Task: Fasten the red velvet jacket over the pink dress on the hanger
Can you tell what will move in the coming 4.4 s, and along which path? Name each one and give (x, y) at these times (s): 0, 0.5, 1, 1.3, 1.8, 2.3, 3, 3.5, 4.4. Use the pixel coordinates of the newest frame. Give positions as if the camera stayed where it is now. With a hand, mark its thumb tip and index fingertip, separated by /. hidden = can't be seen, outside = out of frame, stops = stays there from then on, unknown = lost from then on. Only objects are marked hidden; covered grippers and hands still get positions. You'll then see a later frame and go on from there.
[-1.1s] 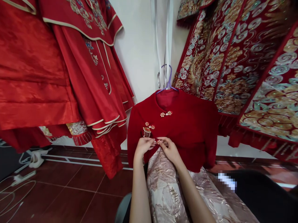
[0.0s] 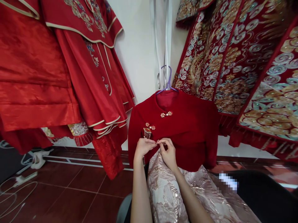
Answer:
left hand: (157, 145)/(156, 143) (151, 140)/(149, 138) (155, 144)/(155, 143) (158, 145)/(156, 143) (159, 143)/(155, 142) (149, 131)/(148, 128) (150, 128)/(150, 127) (150, 124)/(151, 125) (150, 125)/(152, 124)
right hand: (162, 143)/(158, 144) (165, 143)/(163, 143) (167, 144)/(165, 143) (165, 143)/(164, 141) (164, 142)/(161, 140) (159, 146)/(159, 140) (161, 146)/(160, 144) stops

